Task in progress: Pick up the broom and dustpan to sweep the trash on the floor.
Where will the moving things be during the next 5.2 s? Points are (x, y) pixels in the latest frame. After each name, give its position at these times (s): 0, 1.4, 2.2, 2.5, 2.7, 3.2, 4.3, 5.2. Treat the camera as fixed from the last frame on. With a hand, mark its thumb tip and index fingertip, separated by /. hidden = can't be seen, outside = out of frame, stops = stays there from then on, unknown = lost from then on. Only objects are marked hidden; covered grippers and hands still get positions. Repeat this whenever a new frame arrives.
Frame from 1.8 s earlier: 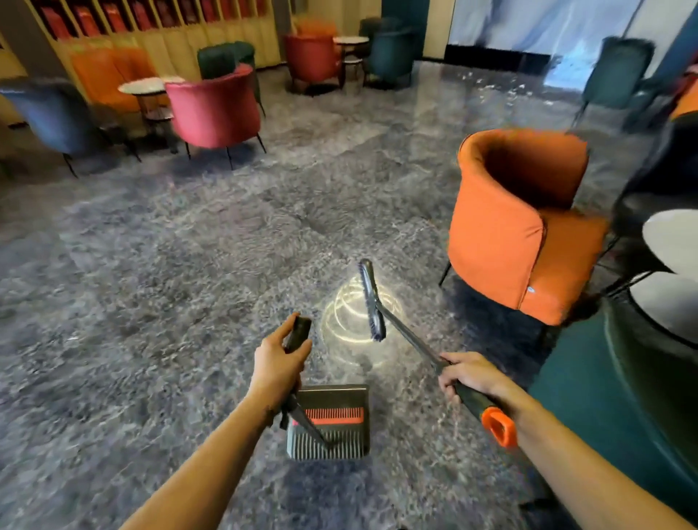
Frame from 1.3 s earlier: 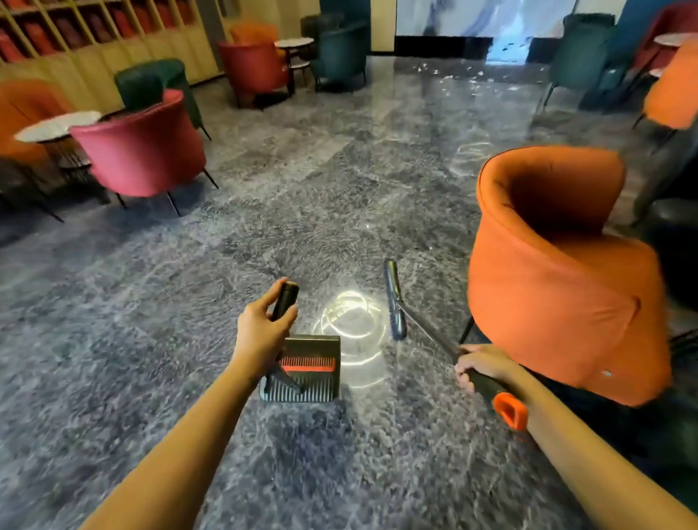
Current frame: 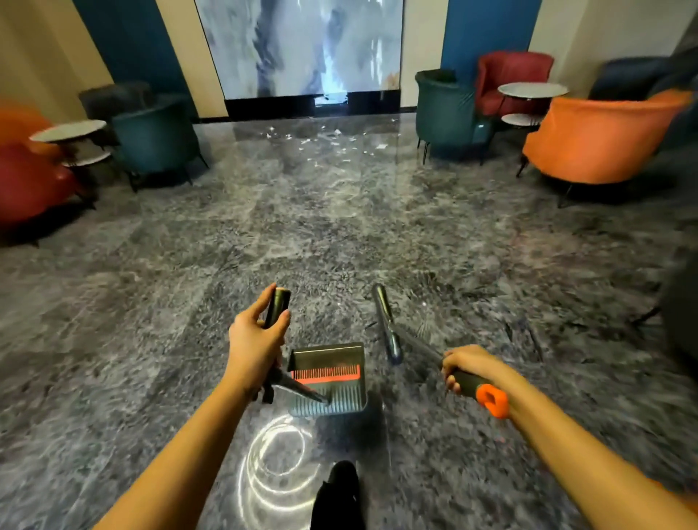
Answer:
broom with orange-tipped handle: (420, 345) (374, 105) (370, 90) (369, 84) (372, 82) (376, 85) (358, 85) (349, 79)
long-handled dustpan with orange comb: (326, 379) (342, 106) (344, 91) (345, 89) (348, 89) (351, 87) (345, 87) (343, 85)
large square white paper scrap: (382, 146) (382, 146) (382, 146) (382, 146) (382, 146) (382, 146) hidden (341, 84)
left hand: (289, 301)/(276, 273) (335, 87)/(332, 83) (338, 80)/(337, 77) (339, 83)/(339, 82) (342, 85)/(342, 84) (342, 86)/(343, 84) (341, 85)/(342, 85) (338, 84)/(335, 83)
right hand: (442, 367)/(441, 360) (380, 110)/(379, 105) (375, 91)/(374, 88) (374, 86)/(373, 83) (377, 83)/(376, 80) (379, 89)/(379, 88) (366, 81)/(363, 86) (353, 81)/(353, 79)

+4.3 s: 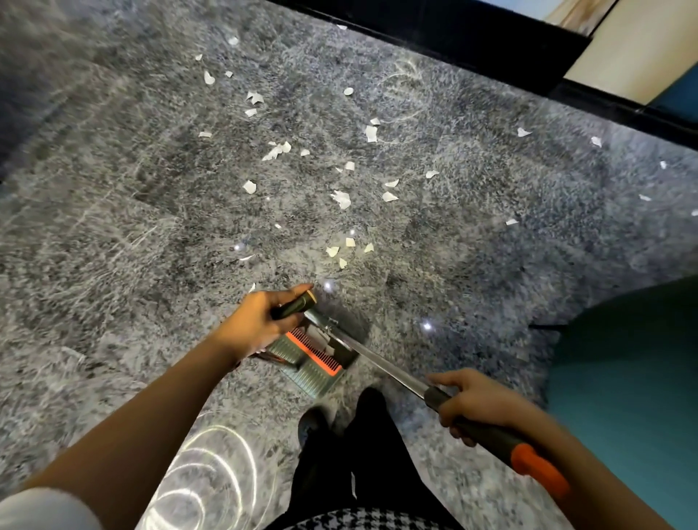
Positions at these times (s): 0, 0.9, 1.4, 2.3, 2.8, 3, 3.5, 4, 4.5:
broom with orange-tipped handle: (390, 369) (400, 163) (390, 233) (380, 261) (293, 204) (277, 237) (267, 335) (298, 300) (293, 346)
long-handled dustpan with orange comb: (312, 357) (330, 270) (328, 264) (300, 297) (199, 351) (178, 354) (170, 363) (190, 355) (184, 376)
large square white paper scrap: hidden (323, 247) (326, 243) (283, 286) (179, 343) (160, 344) (151, 353) (172, 346) (165, 365)
left hand: (298, 322)/(307, 304) (308, 247)/(303, 220) (297, 242)/(293, 219) (254, 274)/(247, 241) (154, 366)/(151, 333) (132, 356)/(126, 322) (110, 342)/(105, 311) (132, 331)/(125, 298) (120, 327)/(115, 291)
right hand: (440, 419)/(421, 381) (417, 183)/(419, 182) (420, 274)/(414, 273) (455, 296)/(424, 270) (324, 223)/(325, 222) (307, 262)/(304, 260) (339, 347)/(314, 331) (362, 328)/(339, 307) (358, 362)/(341, 354)

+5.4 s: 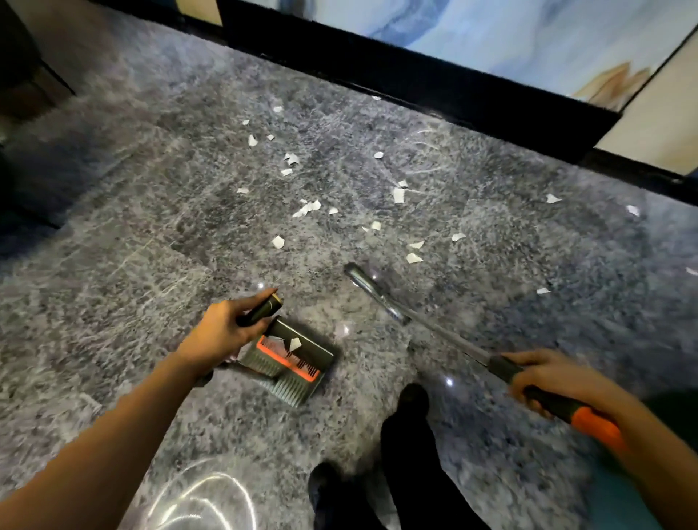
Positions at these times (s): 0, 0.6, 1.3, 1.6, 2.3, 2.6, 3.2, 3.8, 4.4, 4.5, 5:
broom with orange-tipped handle: (447, 335) (561, 226) (514, 181) (501, 194) (559, 196) (631, 210) outside (689, 171) outside outside outside
long-handled dustpan with orange comb: (288, 362) (430, 226) (446, 164) (450, 162) (472, 156) (533, 155) (641, 157) (643, 144) outside outside outside
large square white paper scrap: (276, 344) (422, 212) (441, 154) hidden hidden hidden hidden hidden hidden hidden hidden
left hand: (267, 320)/(274, 288) (414, 188)/(419, 166) (436, 136)/(445, 122) (447, 130)/(453, 117) (478, 134)/(492, 120) (543, 134)/(563, 122) (656, 138)/(674, 136) (655, 129)/(672, 130) outside outside outside
right hand: (510, 393)/(490, 375) (592, 258)/(589, 256) (527, 215)/(527, 211) (536, 220)/(525, 224) (610, 226)/(594, 216) (665, 244)/(652, 239) (695, 230)/outside outside outside outside outside

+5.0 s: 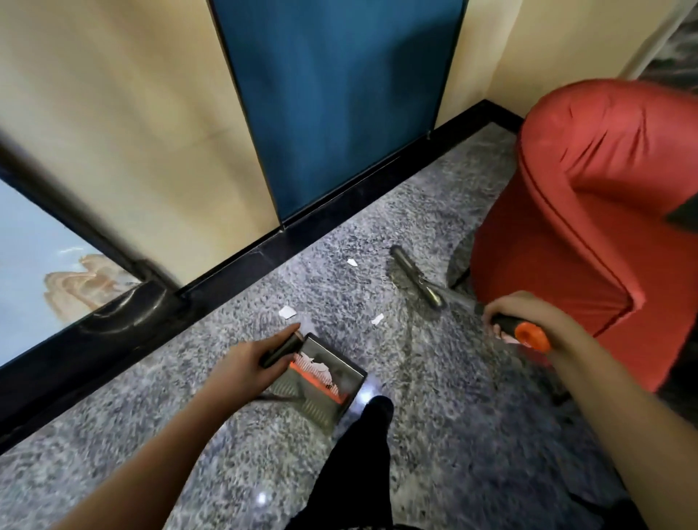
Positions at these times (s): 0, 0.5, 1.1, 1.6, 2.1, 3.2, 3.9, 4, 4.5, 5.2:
broom with orange-tipped handle: (456, 298) (439, 205) (431, 244) (416, 268) (394, 239) (334, 316) (195, 323) (169, 344) (184, 378) (124, 394)
long-handled dustpan with orange comb: (316, 382) (347, 283) (362, 266) (359, 283) (334, 308) (285, 375) (178, 477) (155, 497) (131, 514) (130, 526)
left hand: (290, 356)/(297, 318) (329, 268)/(333, 241) (337, 249)/(341, 220) (333, 263)/(334, 238) (289, 313)/(271, 284) (237, 372)/(206, 345) (133, 515)/(86, 500) (120, 523)/(72, 507) (57, 508)/(21, 494) outside
right hand: (488, 325)/(492, 322) (467, 226)/(470, 223) (463, 279)/(461, 274) (475, 271)/(457, 276) (437, 244)/(429, 245) (383, 293)/(372, 304) (226, 308)/(225, 305) (204, 327)/(205, 324) (243, 359)/(241, 364) (180, 337)/(163, 359)

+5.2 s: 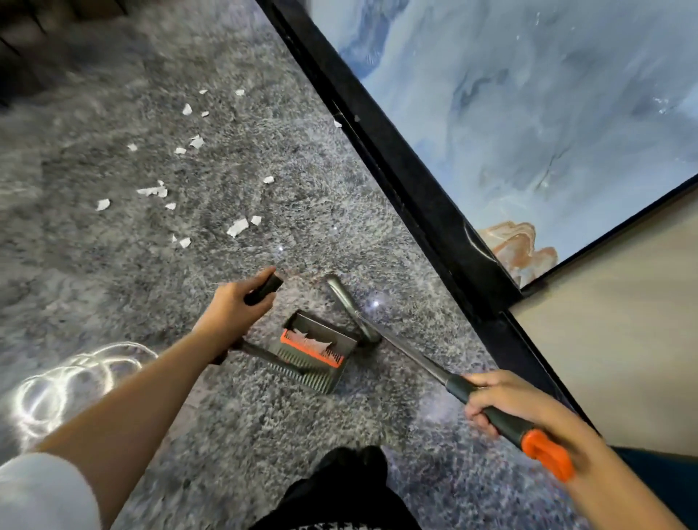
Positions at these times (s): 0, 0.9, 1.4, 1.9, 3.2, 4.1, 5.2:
broom with orange-tipped handle: (412, 353) (258, 149) (243, 68) (235, 92) (208, 102) (272, 58) outside
long-handled dustpan with orange comb: (312, 353) (146, 218) (167, 141) (164, 124) (158, 138) (196, 74) outside
left hand: (271, 296)/(273, 265) (113, 184)/(105, 160) (132, 126)/(122, 108) (133, 117)/(125, 101) (133, 113)/(127, 98) (180, 48)/(178, 32) outside
right hand: (464, 414)/(441, 391) (294, 152)/(285, 147) (267, 73)/(261, 63) (256, 109)/(253, 105) (240, 106)/(234, 114) (296, 53)/(293, 65) outside

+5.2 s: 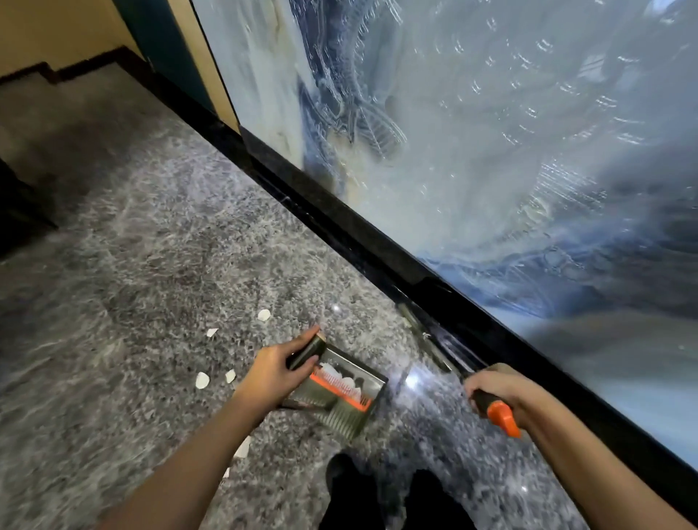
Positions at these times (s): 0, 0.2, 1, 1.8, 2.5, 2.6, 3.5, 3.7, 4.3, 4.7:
broom with orange-tipped handle: (456, 363) (420, 363) (382, 382) (302, 285) (232, 258) (238, 269) (215, 317) (228, 336) (224, 340) (238, 366)
long-handled dustpan with orange comb: (337, 392) (319, 378) (305, 371) (232, 372) (222, 350) (230, 360) (266, 440) (265, 464) (268, 479) (255, 466)
left hand: (312, 360)/(315, 326) (305, 336)/(311, 305) (295, 324)/(303, 295) (199, 365)/(191, 336) (210, 379)/(175, 362) (218, 390)/(181, 373) (241, 502)/(193, 502) (248, 517)/(200, 522) (224, 507)/(174, 509) (192, 495)/(151, 494)
right hand: (469, 402)/(474, 403) (455, 402)/(460, 400) (407, 436)/(411, 430) (334, 284)/(331, 283) (268, 260)/(264, 259) (278, 273)/(273, 272) (259, 301)/(249, 301) (275, 323)/(267, 329) (271, 315)/(260, 323) (287, 349)/(278, 354)

